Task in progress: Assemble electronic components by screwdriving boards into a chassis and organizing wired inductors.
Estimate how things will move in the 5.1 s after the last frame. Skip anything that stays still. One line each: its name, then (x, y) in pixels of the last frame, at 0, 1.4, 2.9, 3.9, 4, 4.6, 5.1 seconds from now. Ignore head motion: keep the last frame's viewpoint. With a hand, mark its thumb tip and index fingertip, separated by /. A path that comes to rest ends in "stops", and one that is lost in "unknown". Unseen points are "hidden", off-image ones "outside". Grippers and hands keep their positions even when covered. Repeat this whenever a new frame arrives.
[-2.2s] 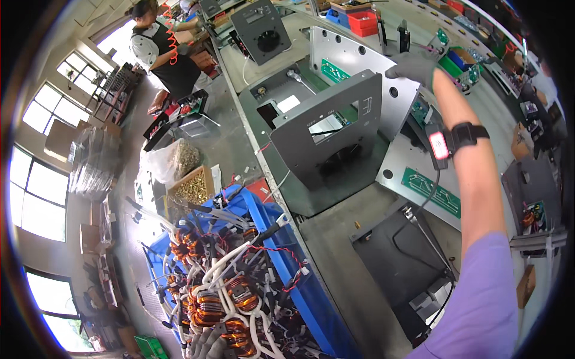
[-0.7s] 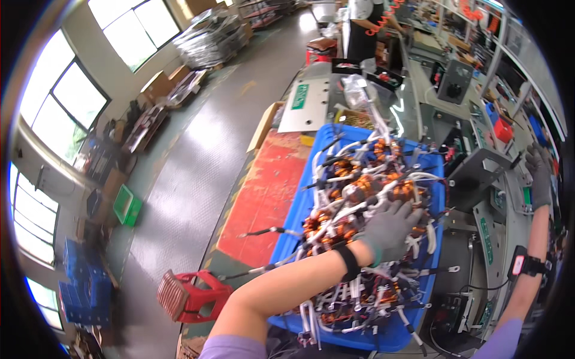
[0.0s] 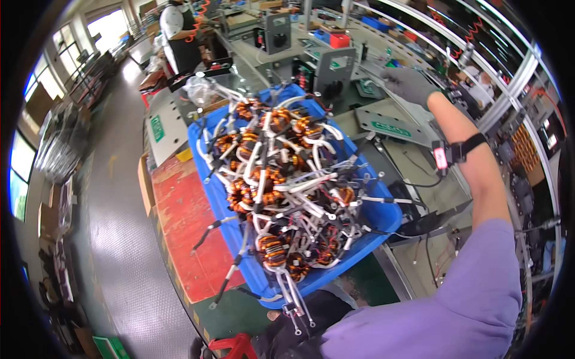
left hand: (209, 350)/(200, 340) (272, 311)/(257, 295) outside outside outside unknown
right hand: (388, 85)/(383, 77) (494, 296)/(481, 297) outside unknown

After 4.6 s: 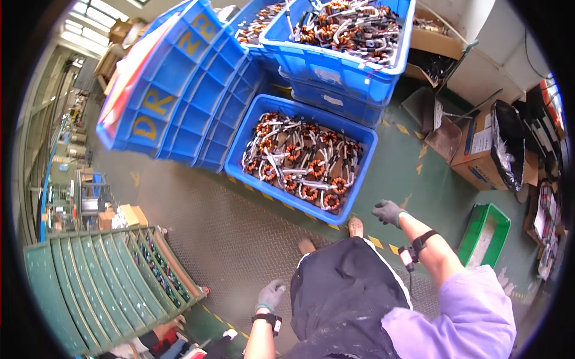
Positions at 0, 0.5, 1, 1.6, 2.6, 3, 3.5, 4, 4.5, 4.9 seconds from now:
blue plastic crate of wired inductors: (301, 158) (305, 159) (307, 162) (298, 159) (323, 145) (392, 182) (421, 304) outside outside outside
left hand: (286, 287)/(282, 281) (246, 218)/(244, 215) (263, 152)/(259, 140) (259, 134)/(261, 137) (324, 91)/(327, 96) (434, 127)/(433, 134) (481, 254)/(477, 259) (475, 334)/(469, 337) outside outside
right hand: (375, 215)/(376, 210) (361, 188)/(362, 187) (348, 208)/(355, 204) (372, 204)/(367, 205) (348, 220)/(345, 223) (355, 284)/(358, 277) (319, 343)/(329, 340) outside outside outside

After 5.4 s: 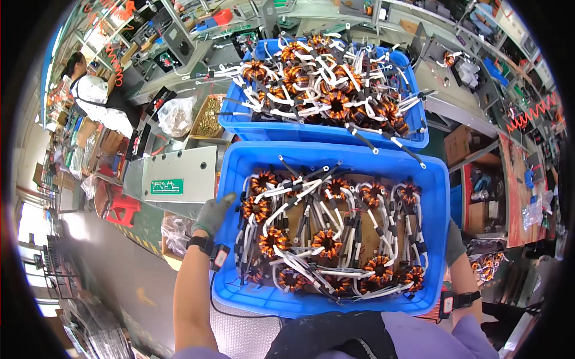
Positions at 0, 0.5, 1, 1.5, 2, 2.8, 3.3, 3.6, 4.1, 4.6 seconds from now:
blue plastic crate of wired inductors: (332, 231) (345, 222) (351, 228) (341, 234) (336, 218) stops
silver metal panel with green circuit board: (178, 175) (168, 188) (168, 179) (147, 183) (160, 208) stops
bunch of white cable ties: hidden hidden hidden hidden hidden (221, 203) (236, 236) (272, 242) (286, 240) (288, 252)
left hand: (232, 194)/(222, 202) (198, 173)/(192, 173) (197, 206)/(200, 187) (196, 196)/(199, 181) (213, 155)/(215, 154) (213, 210)/(219, 205) (225, 214)/(228, 210) (262, 241)/(264, 239) (272, 243)/(273, 243) (295, 248)/(311, 239)
right hand: (445, 213)/(430, 215) (464, 220)/(460, 219) (425, 245)/(434, 233) (390, 258)/(399, 246) (354, 298)/(358, 293) (207, 217)/(217, 208) (250, 280)/(250, 269) (276, 264)/(281, 257) (285, 248)/(284, 238) (282, 255)/(282, 241)

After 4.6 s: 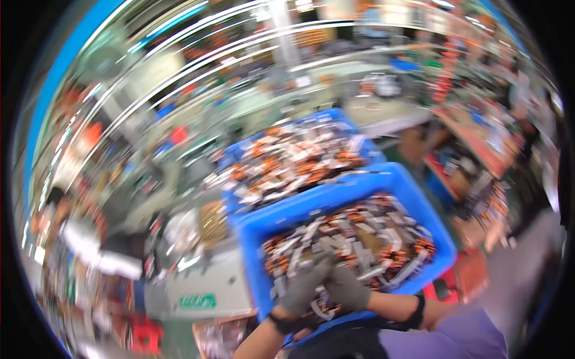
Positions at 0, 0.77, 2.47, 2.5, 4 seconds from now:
bunch of white cable ties: (323, 274) (301, 269) hidden hidden hidden
left hand: (326, 262)/(333, 256) (297, 265)/(299, 263) (268, 274)/(277, 280) (265, 274)/(274, 280) (284, 268)/(289, 262)
right hand: (320, 281)/(314, 272) (313, 267)/(306, 264) (295, 267)/(296, 264) (294, 267)/(294, 265) (312, 288)/(312, 280)

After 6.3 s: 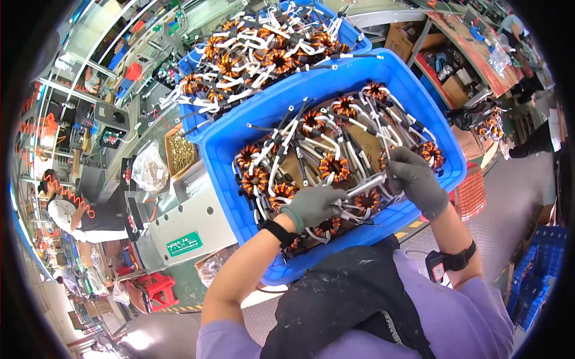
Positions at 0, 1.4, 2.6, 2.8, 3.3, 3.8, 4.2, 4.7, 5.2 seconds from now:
bunch of white cable ties: (358, 189) (315, 166) (303, 137) (293, 139) (301, 150) (300, 154) hidden hidden hidden
left hand: (338, 208)/(346, 196) (309, 163)/(309, 155) (298, 131)/(300, 140) (294, 129)/(300, 143) (303, 135)/(308, 146) (301, 149)/(310, 159) (289, 159)/(304, 155) (295, 155)/(304, 157) (302, 161)/(307, 159)
right hand: (388, 163)/(383, 162) (342, 190)/(339, 179) (333, 205)/(333, 198) (328, 205)/(327, 199) (320, 195)/(322, 188) (328, 169)/(324, 158) (309, 158)/(307, 148) (312, 152)/(309, 146) (305, 165)/(307, 155)

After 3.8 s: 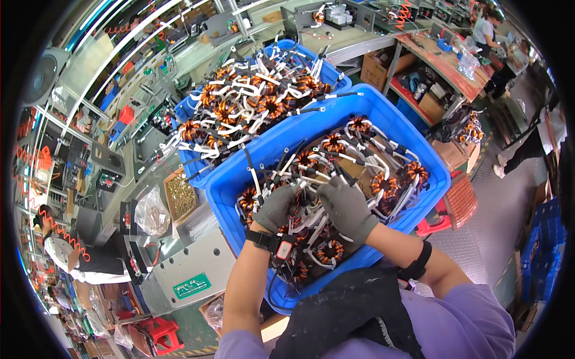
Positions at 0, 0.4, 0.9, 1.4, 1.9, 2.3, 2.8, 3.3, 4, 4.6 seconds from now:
bunch of white cable ties: (301, 190) hidden hidden hidden hidden hidden hidden hidden (322, 236) (337, 219)
left hand: (302, 186)/(311, 194) (292, 196)/(304, 191) (296, 192)/(304, 193) (303, 197)/(307, 195) (295, 206)/(300, 204) (297, 213)/(305, 208) (298, 185)/(292, 174) (343, 222)/(341, 205) (325, 250)/(324, 248) (333, 222)/(332, 219)
right hand: (329, 201)/(323, 192) (310, 193)/(307, 184) (312, 187)/(309, 183) (307, 200)/(307, 191) (322, 185)/(321, 179) (323, 188)/(326, 186) (353, 183)/(352, 170) (347, 222)/(343, 210) (402, 249)/(401, 246) (396, 231)/(393, 226)

